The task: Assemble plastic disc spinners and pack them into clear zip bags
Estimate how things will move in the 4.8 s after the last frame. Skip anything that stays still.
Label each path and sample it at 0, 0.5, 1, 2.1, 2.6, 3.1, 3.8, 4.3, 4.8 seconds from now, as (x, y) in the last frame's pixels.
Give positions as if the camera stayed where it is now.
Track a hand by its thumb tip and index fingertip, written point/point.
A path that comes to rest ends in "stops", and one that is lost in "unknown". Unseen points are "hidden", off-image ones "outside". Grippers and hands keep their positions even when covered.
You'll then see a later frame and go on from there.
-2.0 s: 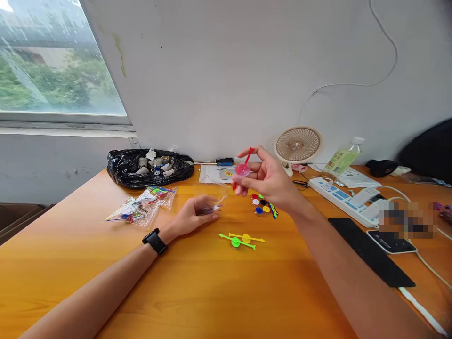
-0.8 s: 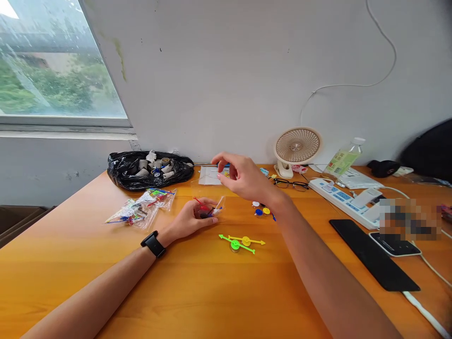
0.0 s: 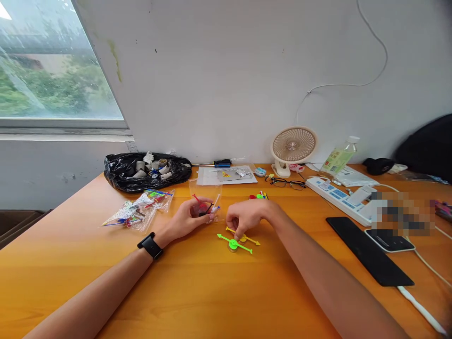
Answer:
assembled red spinner: (203, 204) (204, 204) (203, 205) (203, 206) (204, 207) (207, 207) (207, 204) (205, 203) (213, 203)
assembled yellow spinner: (243, 237) (225, 170) (214, 183) (210, 205) (208, 204) (214, 207) (213, 203) (211, 200) (208, 201)
assembled green spinner: (233, 244) (233, 244) (233, 244) (233, 247) (223, 199) (221, 191) (222, 202) (218, 201) (226, 204)
clear zip bag of spinners: (208, 203) (209, 204) (209, 204) (211, 203) (210, 205) (213, 208) (211, 204) (211, 203) (219, 203)
left hand: (215, 217)/(213, 205) (215, 217)/(211, 203) (216, 219)/(213, 204) (215, 215)/(213, 204) (217, 218)/(215, 211) (219, 221)/(214, 217) (217, 216)/(214, 208) (214, 213)/(212, 202) (216, 217)/(216, 205)
right hand: (237, 245)/(240, 234) (225, 167)/(229, 166) (213, 180)/(220, 185) (246, 263)/(246, 246) (232, 202)/(236, 205) (231, 184)/(228, 192) (231, 193)/(227, 205) (230, 192)/(228, 195) (234, 188)/(230, 194)

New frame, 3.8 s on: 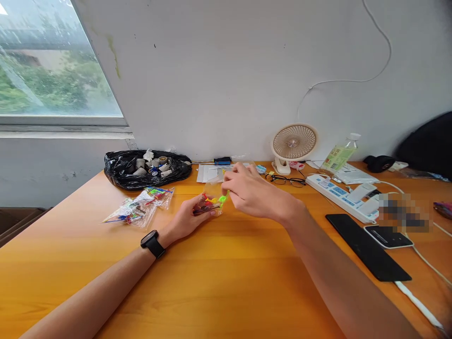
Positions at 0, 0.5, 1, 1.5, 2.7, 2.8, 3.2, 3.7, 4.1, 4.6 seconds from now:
assembled red spinner: (208, 202) (205, 200) (213, 200) (198, 202) hidden hidden hidden hidden hidden hidden
assembled yellow spinner: (214, 201) (212, 197) (209, 198) (206, 200) (221, 232) (222, 234) (219, 238) (221, 239) stops
assembled green spinner: (222, 199) (219, 198) (226, 201) (213, 204) (230, 235) (231, 236) (233, 241) stops
clear zip bag of spinners: (212, 202) (212, 200) (219, 200) (203, 201) (218, 232) (220, 233) (221, 239) (223, 241) stops
left hand: (217, 213)/(215, 205) (214, 210)/(213, 199) (217, 214)/(217, 202) (216, 209)/(214, 199) (225, 210)/(226, 220) (224, 210)/(226, 221) (217, 207)/(216, 205) (216, 211)/(216, 208) (210, 206)/(212, 209) (219, 211)/(217, 209)
right hand: (232, 190)/(228, 201) (230, 189)/(228, 192) (234, 185)/(230, 191) (223, 211)/(232, 209) (230, 210)/(232, 215) (232, 207)/(234, 214) (232, 208)/(231, 208) (236, 209)/(231, 208) (239, 210)/(231, 211) (241, 203)/(234, 203)

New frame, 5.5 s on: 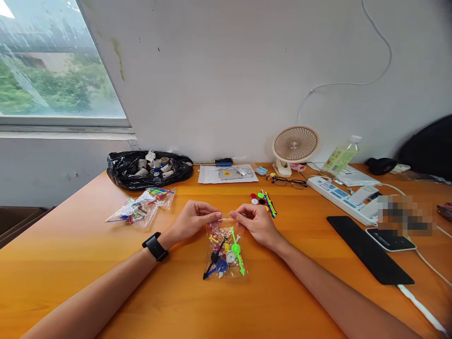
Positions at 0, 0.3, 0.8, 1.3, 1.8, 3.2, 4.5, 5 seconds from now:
assembled green spinner: (236, 249) (237, 248) (234, 241) (233, 236) (236, 235) (233, 231) (228, 240) (218, 229)
clear zip bag of spinners: (225, 249) (227, 249) (224, 243) (223, 236) (225, 235) (223, 233) (217, 242) (206, 230)
left hand: (224, 216)/(222, 218) (223, 217)/(220, 218) (218, 214)/(213, 215) (213, 209)/(215, 211) (215, 210)/(215, 211) (217, 211)/(215, 213) (216, 218)/(205, 220) (209, 204)/(203, 205)
right hand: (229, 214)/(234, 221) (231, 214)/(235, 220) (235, 212)/(233, 212) (239, 210)/(234, 209) (238, 209)/(236, 207) (238, 210)/(238, 212) (230, 219)/(237, 224) (233, 213)/(230, 211)

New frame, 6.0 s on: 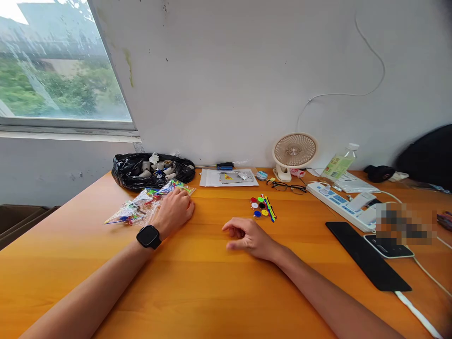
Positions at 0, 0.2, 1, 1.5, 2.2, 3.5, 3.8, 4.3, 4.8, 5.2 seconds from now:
red disc: (254, 205) (254, 205) (216, 214) hidden hidden hidden hidden hidden hidden (207, 221)
green disc: (261, 200) (261, 200) (235, 213) (218, 222) (219, 229) (219, 229) (219, 229) (219, 229) (219, 229) (216, 217)
white disc: (254, 200) (254, 200) (231, 228) (225, 243) (225, 243) (225, 243) (225, 243) (225, 243) (225, 243) (228, 224)
blue disc: (257, 214) (257, 214) (240, 232) (235, 244) stops
black disc: (262, 205) (262, 205) (262, 205) (262, 205) (262, 205) (262, 205) (262, 205) (262, 205) (262, 205) (236, 224)
red arrow stick: (267, 207) (267, 207) (224, 216) (230, 221) (233, 218) (238, 202) (240, 202) (242, 200) (244, 199) (206, 252)
yellow arrow stick: (270, 209) (270, 209) (246, 214) (228, 217) (237, 222) (233, 214) (236, 210) stops
green arrow stick: (270, 209) (270, 209) (246, 217) (230, 222) (238, 224) (232, 215) (243, 209) stops
black arrow stick: (271, 207) (271, 207) (246, 211) (228, 214) (231, 213) (233, 204) (234, 203) (237, 203) stops
blue arrow stick: (269, 212) (269, 212) (247, 219) (232, 225) (237, 225) (236, 218) stops
white arrow stick: hidden hidden hidden hidden (232, 223) (232, 223) (232, 223) (232, 223) (232, 223) (224, 216)
left hand: (195, 202)/(193, 207) (203, 206)/(206, 206) (218, 225)/(222, 207) (222, 225)/(229, 219) (228, 241)/(234, 223) (228, 243)/(235, 221) (228, 239)/(233, 223) (224, 232)/(231, 218) (227, 249)/(229, 228) (222, 223)/(220, 212)
right hand: (227, 240)/(227, 236) (231, 236)/(232, 242) (230, 233)/(220, 219) (238, 224)/(232, 225) (242, 214)/(238, 215) (243, 213)/(235, 211) (247, 211)/(238, 209) (249, 209)/(240, 206) (254, 203)/(252, 205) (221, 242)/(221, 247)

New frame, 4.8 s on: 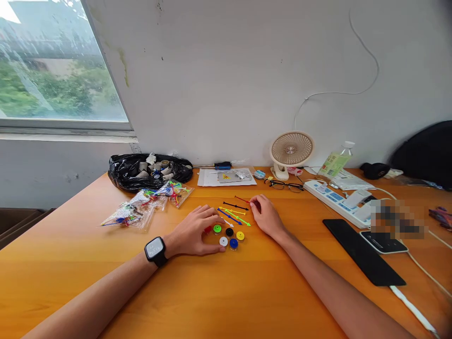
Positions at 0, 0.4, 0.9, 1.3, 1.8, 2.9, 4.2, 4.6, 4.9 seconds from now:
red disc: hidden (205, 221) (218, 230) (222, 235) (222, 235) (220, 232) (231, 242) stops
green disc: (217, 229) (214, 217) (218, 219) stops
white disc: (224, 241) (226, 224) (223, 213) stops
black disc: (229, 232) (234, 224) (237, 219) (240, 216) (243, 213) stops
red arrow stick: (242, 199) (204, 253) (221, 223) (220, 225) (221, 225) (224, 229) (233, 239) (231, 242) (231, 242)
white arrow stick: (227, 221) (222, 216) (218, 209) stops
left hand: (225, 248)/(227, 227) (220, 222)/(218, 212) (220, 229)/(219, 216) (221, 225)/(224, 221) (221, 228)/(221, 229) (227, 236)/(230, 233) (234, 249)/(237, 249) (220, 229)/(226, 219) (212, 218)/(219, 211)
right hand: (252, 202)/(250, 205) (219, 242)/(219, 247) (231, 220)/(228, 224) (230, 223)/(227, 227) (230, 234)/(235, 241) (228, 229)/(233, 230) (235, 235)/(239, 238) (248, 215)/(245, 232) (253, 208)/(253, 218)

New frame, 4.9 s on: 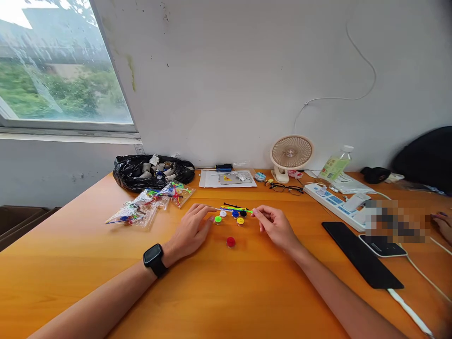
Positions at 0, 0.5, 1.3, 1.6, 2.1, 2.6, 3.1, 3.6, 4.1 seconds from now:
red disc: (231, 242) (231, 242) (231, 242) (231, 242) (231, 242) (231, 242) (231, 242) (214, 235) (199, 228)
red arrow stick: (231, 242) (231, 242) (231, 242) (231, 242) (231, 242) (231, 242) (231, 242) (233, 237) (200, 227)
yellow arrow stick: (232, 208) (232, 208) (232, 208) (243, 209) (249, 207) (246, 203) (237, 216) stops
black arrow stick: (236, 206) (236, 206) (237, 206) (247, 204) stops
left hand: (213, 218)/(219, 212) (208, 216)/(216, 212) (212, 218)/(214, 212) (213, 218)/(216, 214) (213, 219)/(217, 215) (213, 219)/(218, 215) (216, 222)/(222, 217) (231, 255)/(240, 247) (204, 227)/(205, 230)
right hand: (252, 209)/(252, 219) (254, 212)/(258, 223) (253, 216)/(243, 211) (260, 211)/(253, 212) (264, 209)/(256, 207) (261, 205)/(255, 205) (251, 214)/(247, 217) (251, 216)/(247, 219) (251, 220)/(246, 223)

